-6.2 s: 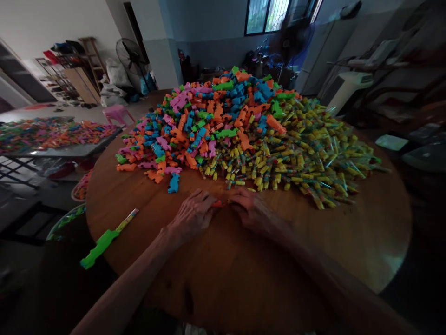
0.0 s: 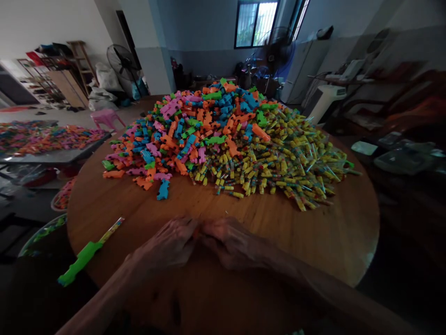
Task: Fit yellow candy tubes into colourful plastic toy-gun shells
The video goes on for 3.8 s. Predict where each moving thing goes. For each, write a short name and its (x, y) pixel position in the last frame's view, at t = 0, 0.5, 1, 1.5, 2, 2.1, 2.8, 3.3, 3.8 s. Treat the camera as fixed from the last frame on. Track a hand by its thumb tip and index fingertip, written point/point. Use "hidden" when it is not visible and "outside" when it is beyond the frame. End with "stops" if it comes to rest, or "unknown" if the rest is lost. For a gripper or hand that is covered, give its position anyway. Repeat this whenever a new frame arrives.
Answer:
orange toy-gun shell: (197, 234) (194, 234) (150, 235) (79, 243) (87, 247) stops
yellow candy tube: hidden hidden (173, 227) (87, 225) stops
blue toy-gun shell: (163, 190) (163, 190) (163, 190) (163, 190) (175, 211) (173, 211) (186, 220) (187, 221) (189, 220)
yellow candy tube: hidden hidden hidden (216, 193) (212, 207) (212, 205) (204, 216) (198, 219) hidden
left hand: (188, 236)/(196, 236) (189, 236)/(196, 237) (152, 236)/(156, 233) (128, 213)/(138, 205) (170, 217)/(173, 214) (169, 214)/(175, 205) (184, 225)/(186, 219) (186, 225)/(190, 224) (181, 224)/(190, 222)
right hand: (204, 242)/(202, 245) (203, 242)/(201, 249) (219, 201)/(219, 201) (228, 192)/(225, 194) (221, 222)/(213, 215) (217, 219)/(213, 212) (209, 219)/(203, 220) (207, 225)/(199, 224) (211, 230)/(202, 225)

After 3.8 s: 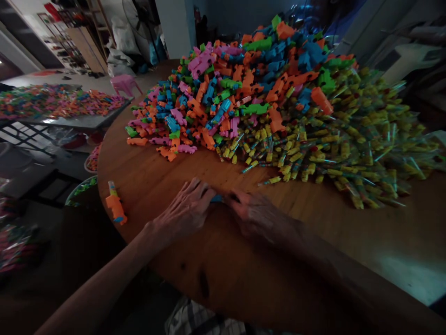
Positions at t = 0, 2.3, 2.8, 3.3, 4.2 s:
blue toy-gun shell: (217, 198) (101, 222) stops
orange toy-gun shell: (167, 154) (217, 200) (223, 201) (223, 199) (220, 197)
left hand: (207, 201)/(215, 200) (217, 201)/(217, 197) (217, 204)/(226, 201) (216, 202)/(225, 201) (213, 203)/(225, 190)
right hand: (238, 211)/(227, 205) (247, 203)/(238, 201) (240, 207)/(227, 202) (243, 212)/(232, 208) (244, 220)/(228, 207)

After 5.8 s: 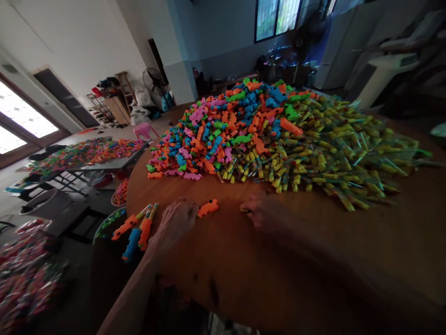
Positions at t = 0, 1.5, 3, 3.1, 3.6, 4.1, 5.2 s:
orange toy-gun shell: (208, 207) (222, 206) (229, 230) (229, 228) (208, 226) (200, 228) (215, 215)
yellow candy tube: (244, 209) (232, 202) (304, 245) stops
left hand: (197, 208)/(197, 211) (222, 208)/(222, 208) (219, 230)/(227, 235) (219, 227)/(227, 231) (201, 232)/(203, 218) (201, 231)/(206, 226) (214, 215)/(217, 220)
right hand: (248, 212)/(245, 216) (236, 205)/(230, 205) unknown

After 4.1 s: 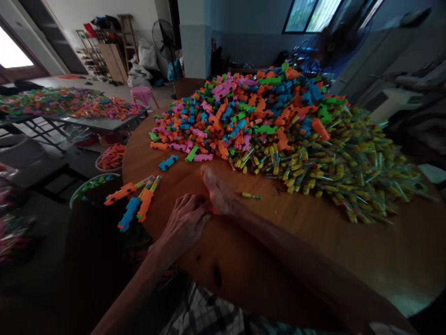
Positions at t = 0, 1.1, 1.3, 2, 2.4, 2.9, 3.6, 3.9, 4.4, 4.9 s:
orange toy-gun shell: (208, 209) (227, 200) (228, 200) (227, 199) (223, 192) (223, 193) (225, 194) (229, 194) (232, 191) (235, 193)
left hand: (209, 212)/(213, 208) (227, 199)/(227, 205) (228, 199)/(228, 204) (226, 201)/(229, 200) (223, 194)/(223, 197) (223, 196)/(225, 196) (224, 194)/(228, 193) (225, 195)/(231, 193) (225, 191)/(222, 197) (231, 194)/(228, 198)
right hand: (208, 157)/(193, 161) (239, 206)/(232, 202) (241, 209)/(234, 206) (242, 207)/(235, 203) (243, 204)/(236, 201) (240, 204)/(230, 197) (233, 202)/(227, 204) (234, 203)/(230, 209) (243, 213)/(236, 198) (244, 210)/(236, 204)

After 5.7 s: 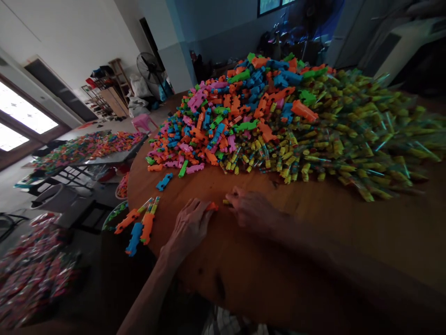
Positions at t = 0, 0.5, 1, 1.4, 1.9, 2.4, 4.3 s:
orange toy-gun shell: (212, 207) (212, 208) (213, 207) (213, 207) (212, 207) (212, 207) (129, 227)
yellow candy tube: (227, 202) (223, 205) (223, 205) (223, 206) (223, 206) (224, 207) (144, 208)
blue toy-gun shell: (164, 181) (164, 181) (164, 181) (164, 181) (164, 181) (164, 181) (177, 187)
left hand: (210, 211)/(211, 210) (211, 211)/(217, 207) (212, 211)/(215, 211) (212, 212)/(217, 210) (211, 212)/(217, 208) (212, 210)/(218, 207) (176, 188)/(172, 190)
right hand: (234, 208)/(232, 206) (231, 212)/(226, 211) (231, 209)/(225, 209) (233, 210)/(227, 210) (233, 213)/(225, 210) (232, 215)/(223, 211) (273, 218)/(266, 210)

